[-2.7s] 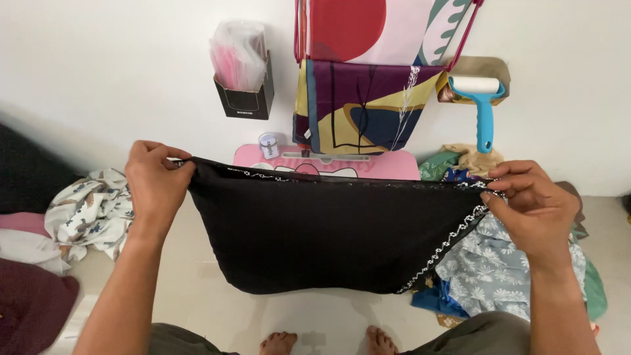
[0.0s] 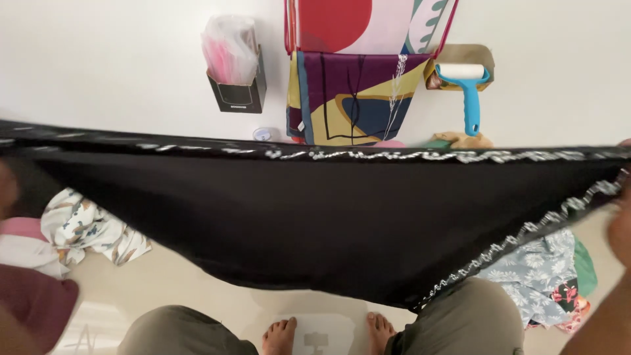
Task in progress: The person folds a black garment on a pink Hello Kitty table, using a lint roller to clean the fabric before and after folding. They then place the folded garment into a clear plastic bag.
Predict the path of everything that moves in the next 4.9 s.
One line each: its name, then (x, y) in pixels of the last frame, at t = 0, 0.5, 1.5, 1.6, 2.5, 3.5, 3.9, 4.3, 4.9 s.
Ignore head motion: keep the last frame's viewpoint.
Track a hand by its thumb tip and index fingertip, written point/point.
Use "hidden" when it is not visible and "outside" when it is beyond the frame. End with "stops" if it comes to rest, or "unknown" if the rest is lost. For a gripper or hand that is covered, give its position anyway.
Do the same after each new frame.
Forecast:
black garment with white embroidered trim: (320, 217) (321, 192) (308, 186) (310, 173) (323, 181) (322, 186) stops
left hand: (204, 223)/(202, 191) (168, 110)/(190, 107) unknown
right hand: (447, 225)/(444, 214) (472, 118)/(467, 122) (527, 146)/(535, 118) (509, 111)/(518, 99) (418, 194)/(413, 186) (409, 204)/(406, 198) (405, 198)/(401, 187) (411, 214)/(422, 215) (431, 199)/(429, 199)

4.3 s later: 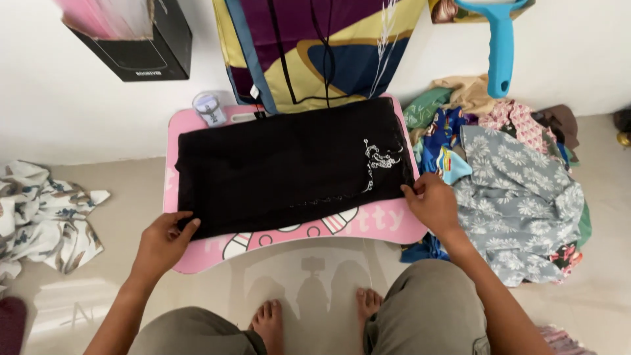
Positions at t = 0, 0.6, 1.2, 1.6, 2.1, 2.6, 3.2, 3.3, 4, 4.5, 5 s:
black garment with white embroidered trim: (292, 168) (293, 170) (292, 171) (289, 170) (291, 172) (290, 173) (292, 174) (290, 174) (294, 205) (285, 215) (268, 226)
left hand: (196, 224)/(189, 215) (195, 224)/(190, 219) (184, 221)/(188, 215) (183, 228)/(186, 220) (180, 231)/(183, 224) (186, 237)/(184, 229) (180, 247)/(185, 236) (189, 252)/(194, 233) (179, 286)/(191, 271) (138, 271)/(140, 263) outside
right hand: (403, 189)/(416, 189) (427, 172)/(424, 172) (412, 169)/(410, 160) (386, 170)/(368, 161) (407, 177)/(404, 171) (412, 195)/(407, 185) (405, 215)/(391, 191) (394, 214)/(389, 196) (407, 240)/(404, 234) (438, 232)/(416, 211) (472, 137)/(491, 151)

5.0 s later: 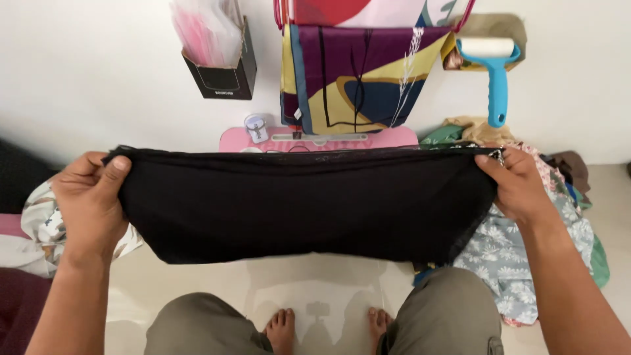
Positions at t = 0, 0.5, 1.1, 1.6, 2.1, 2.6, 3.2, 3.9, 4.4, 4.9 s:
black garment with white embroidered trim: (311, 204) (311, 205) (321, 212) (320, 197) (319, 191) stops
blue lint roller: (494, 64) (494, 64) (494, 64) (494, 64) (494, 64) (494, 64) (494, 64) (494, 64) (494, 64) (527, 40)
left hand: (125, 158)/(116, 168) (128, 174)/(117, 178) (233, 155)/(219, 160) (230, 141)/(212, 137) (259, 228)/(253, 199) (227, 215)/(218, 218) (226, 217)/(217, 210) (260, 228)/(239, 203) unknown
right hand: (478, 157)/(493, 168) (498, 163)/(494, 177) (400, 152)/(407, 155) (406, 139)/(416, 128) (386, 206)/(397, 180) (387, 204)/(400, 180) (389, 204)/(402, 180) (391, 201)/(404, 177) (492, 134)/(501, 141) (522, 75)/(541, 41)

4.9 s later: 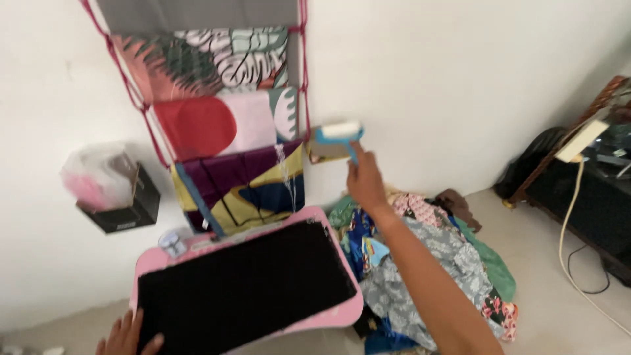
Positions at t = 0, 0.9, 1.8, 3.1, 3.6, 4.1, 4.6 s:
blue lint roller: (344, 140) (288, 249) (244, 251) (180, 296) (161, 339) (144, 325) (127, 295)
left hand: (162, 336)/(140, 305) outside/(285, 331) outside/(262, 336) outside outside outside outside
right hand: (351, 162)/(353, 139) (296, 261)/(293, 246) (248, 264)/(248, 249) (184, 312)/(185, 298) outside/(168, 336) (148, 342)/(150, 325) (134, 306)/(138, 290)

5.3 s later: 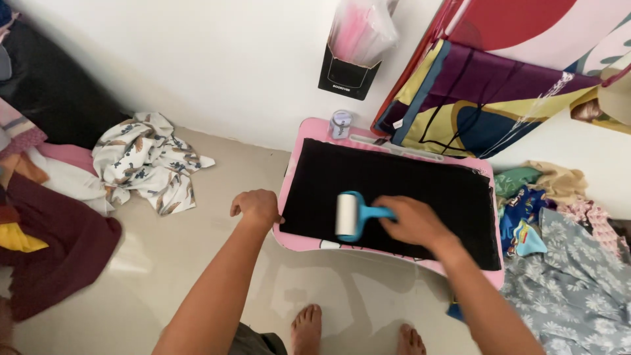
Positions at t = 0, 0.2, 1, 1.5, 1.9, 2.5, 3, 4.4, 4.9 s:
blue lint roller: (361, 214) (469, 238) (327, 202) (323, 187) (310, 159) (324, 156) (431, 187) (460, 192) (434, 217)
left hand: (277, 222)/(261, 210) (280, 226)/(260, 216) (322, 285)/(332, 251) (326, 264)/(324, 228) (329, 272)/(328, 234) (323, 247)/(326, 229) (338, 236)/(317, 205) (320, 209)/(293, 169) (363, 250)/(350, 210)
right hand: (381, 221)/(374, 207) (493, 245)/(484, 233) (342, 219)/(337, 202) (335, 202)/(333, 186) (320, 174)/(320, 159) (337, 171)/(337, 155) (453, 194)/(448, 182) (463, 206)/(469, 197) (454, 233)/(452, 215)

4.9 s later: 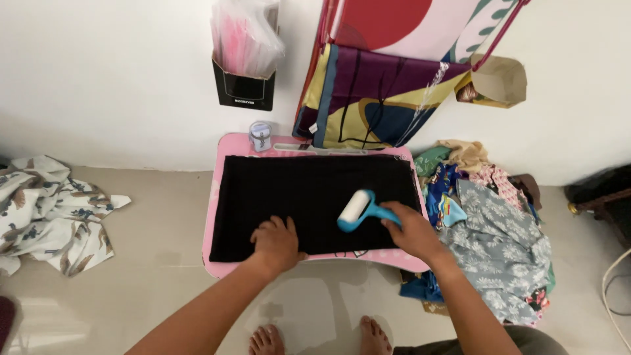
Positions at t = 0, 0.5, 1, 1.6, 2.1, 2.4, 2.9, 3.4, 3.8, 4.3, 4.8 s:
blue lint roller: (365, 210) (416, 229) (260, 232) (378, 222) (402, 192) (380, 176) (336, 177) (291, 183) (257, 193) (238, 175) (232, 200)
left hand: (306, 257)/(287, 219) (255, 239)/(236, 224) (219, 216)/(213, 216) (215, 227)/(209, 220) (314, 264)/(320, 226) (315, 286)/(319, 239) (295, 300)/(312, 240) (299, 291)/(299, 250) (290, 303)/(297, 255) (286, 306)/(296, 253) (296, 295)/(304, 265)
right hand: (385, 222)/(380, 205) (440, 234)/(428, 220) (282, 232)/(272, 218) (400, 226)/(391, 213) (414, 204)/(417, 193) (386, 187)/(392, 175) (341, 194)/(345, 182) (297, 199)/(302, 186) (270, 207)/(269, 192) (254, 187)/(253, 169) (255, 206)/(247, 190)

